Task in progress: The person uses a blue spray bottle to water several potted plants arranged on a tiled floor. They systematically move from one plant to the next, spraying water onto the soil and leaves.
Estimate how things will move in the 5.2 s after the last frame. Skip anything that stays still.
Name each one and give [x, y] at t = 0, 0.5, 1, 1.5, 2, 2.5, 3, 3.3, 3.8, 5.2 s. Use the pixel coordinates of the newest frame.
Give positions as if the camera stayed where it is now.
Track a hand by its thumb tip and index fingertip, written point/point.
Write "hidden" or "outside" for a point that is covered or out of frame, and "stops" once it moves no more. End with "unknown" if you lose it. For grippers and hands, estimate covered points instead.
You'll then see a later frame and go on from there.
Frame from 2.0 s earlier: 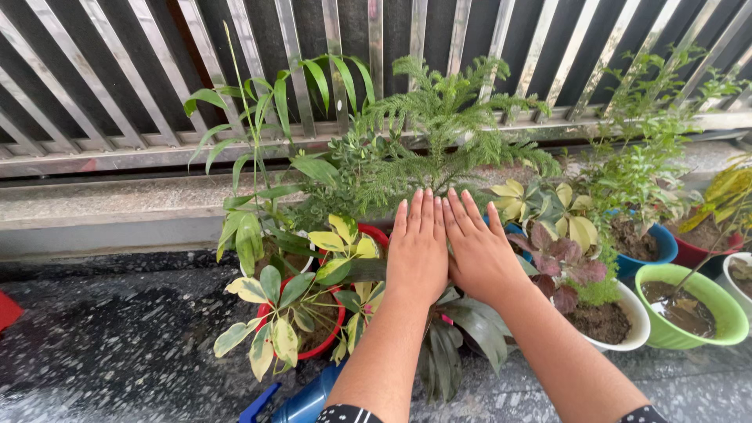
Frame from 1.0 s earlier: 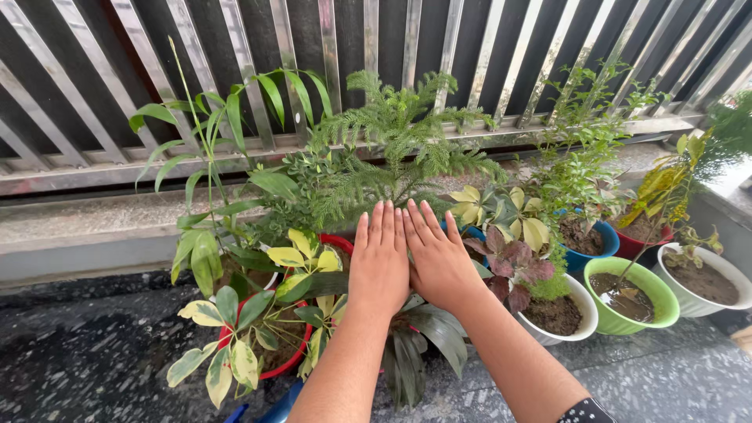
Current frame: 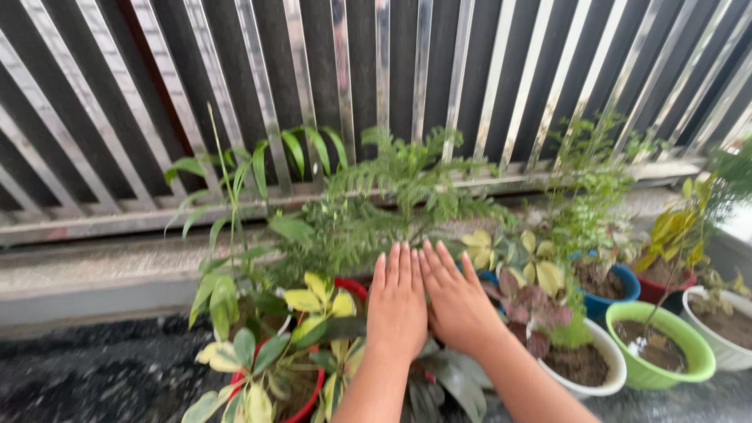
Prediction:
blue spray bottle: outside outside outside outside outside outside outside outside outside [660, 253]
left hand: [416, 291]/[411, 249] [417, 296]/[413, 255] [417, 299]/[413, 257] [417, 299]/[414, 257] [367, 336]/[336, 326] outside/[197, 415] outside outside outside [658, 283]/[655, 273]
right hand: [428, 302]/[423, 253] [428, 305]/[424, 259] [427, 305]/[425, 261] [429, 308]/[425, 262] [374, 314]/[385, 332] outside outside/[232, 422] outside/[233, 422] outside/[224, 422] outside/[696, 194]

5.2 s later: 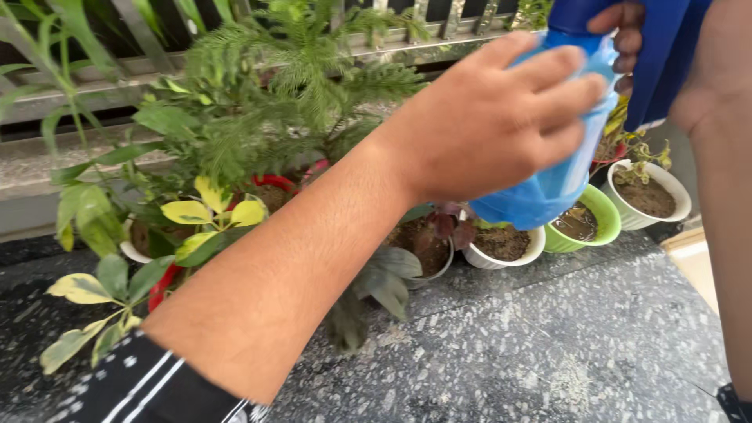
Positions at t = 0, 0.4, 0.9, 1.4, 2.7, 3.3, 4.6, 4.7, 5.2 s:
blue spray bottle: [562, 112] [590, 182] [532, 188] [520, 251] [521, 280] [502, 279] [521, 291] stops
left hand: [541, 142]/[541, 130] [607, 116]/[556, 174] [565, 117]/[548, 168] [546, 179]/[550, 219] [543, 221]/[547, 254] [538, 229]/[534, 255] [533, 240]/[521, 258] [535, 239]/[522, 258] [541, 242]/[524, 260]
right hand: outside/[613, 32] [631, 86]/[599, 132] [585, 113]/[580, 152] [551, 167]/[565, 201] [540, 214]/[537, 234] [538, 222]/[535, 235] [526, 228]/[533, 250] stops

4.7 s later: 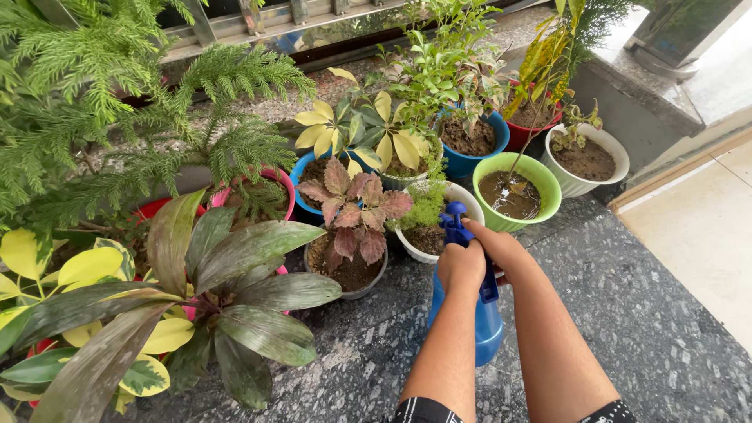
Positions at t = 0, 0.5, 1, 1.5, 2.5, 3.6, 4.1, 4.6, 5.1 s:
left hand: [476, 235]/[466, 256] [481, 238]/[468, 259] [477, 234]/[470, 257] [475, 229]/[466, 256] [474, 237]/[463, 255] [477, 233]/[469, 259] [478, 229]/[473, 258] stops
right hand: [465, 222]/[479, 243] [463, 228]/[474, 242] [464, 225]/[478, 240] [464, 221]/[481, 243] [466, 231]/[482, 244] [469, 224]/[485, 245] [469, 217]/[485, 239] [469, 206]/[488, 232] [468, 216]/[485, 234]

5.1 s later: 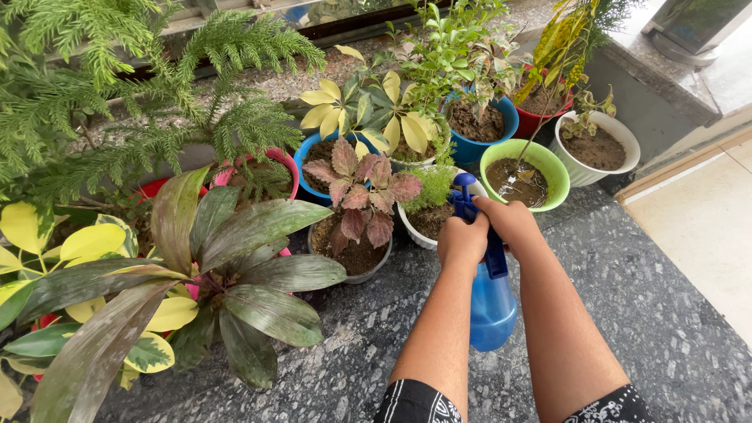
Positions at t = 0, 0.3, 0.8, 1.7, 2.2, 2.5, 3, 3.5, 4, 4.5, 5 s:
blue spray bottle: [484, 273] [478, 275] [479, 273] [475, 270] [479, 263] [473, 262] [472, 264] [471, 268] [474, 261] [469, 255] [477, 257]
left hand: [486, 208]/[482, 236] [487, 205]/[480, 236] [485, 207]/[475, 237] [485, 201]/[477, 231] [487, 190]/[481, 221] [490, 190]/[479, 218] [480, 194]/[471, 224] [478, 199]/[469, 225] [479, 199]/[469, 223] [470, 182]/[472, 214] [476, 190]/[469, 218]
right hand: [477, 199]/[492, 219] [475, 193]/[487, 221] [476, 193]/[487, 221] [475, 187]/[487, 220] [481, 173]/[491, 209] [480, 173]/[495, 203] [472, 178]/[485, 210] [470, 183]/[484, 213] [467, 182]/[485, 210] [481, 166]/[488, 213] [489, 174]/[485, 194]

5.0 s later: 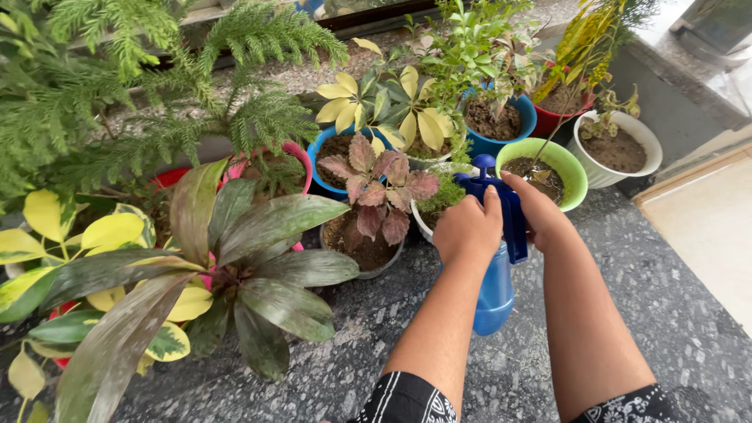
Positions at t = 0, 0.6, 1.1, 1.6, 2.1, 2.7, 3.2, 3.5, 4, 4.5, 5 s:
blue spray bottle: [489, 256] [538, 240] [563, 232] [549, 237] [542, 240] [546, 245] [554, 252] [549, 248] [548, 246] [552, 246] [549, 240]
left hand: [492, 188]/[483, 216] [573, 200]/[551, 210] [623, 224]/[573, 198] [609, 226]/[563, 203] [606, 232]/[555, 211] [603, 233]/[557, 213] [600, 230]/[557, 212] stops
right hand: [505, 173]/[499, 193] [558, 181]/[551, 206] [584, 185]/[581, 208] [579, 187]/[570, 213] [580, 189]/[563, 215] [576, 192]/[566, 222] [565, 201]/[564, 221] [569, 197]/[563, 222] [571, 196]/[561, 221] [566, 200]/[560, 220] [579, 192]/[563, 220]

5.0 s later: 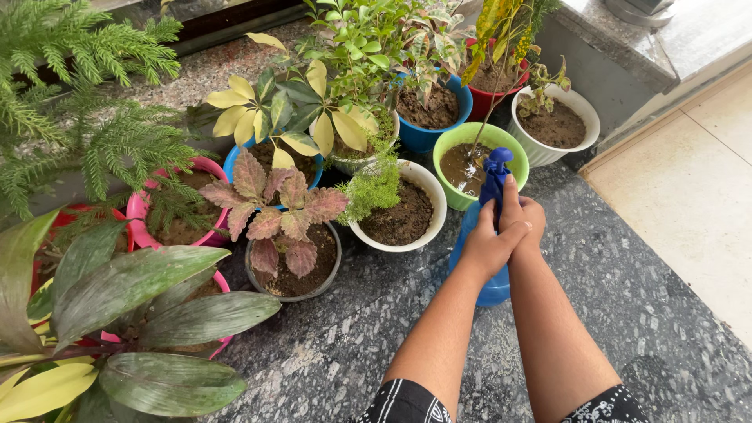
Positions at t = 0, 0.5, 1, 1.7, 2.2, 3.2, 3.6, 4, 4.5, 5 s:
blue spray bottle: [485, 235] [483, 233] [481, 234] [484, 233] [481, 231] [470, 238] [472, 228] [470, 228] [475, 223] [550, 196]
left hand: [527, 226]/[494, 199] [528, 227]/[494, 199] [522, 226]/[488, 197] [518, 223]/[484, 196] [518, 221]/[480, 194] [494, 197]/[482, 216] [496, 195]/[486, 216] [493, 194]/[486, 216] [493, 182]/[498, 208] [558, 134]/[566, 171]
right hand: [510, 180]/[500, 209] [511, 178]/[503, 206] [505, 182]/[497, 204] [498, 182]/[496, 206] [491, 181]/[491, 204] [503, 181]/[488, 210] [494, 184]/[487, 204] [496, 182]/[490, 206] [498, 169]/[499, 196] [564, 128]/[566, 169]

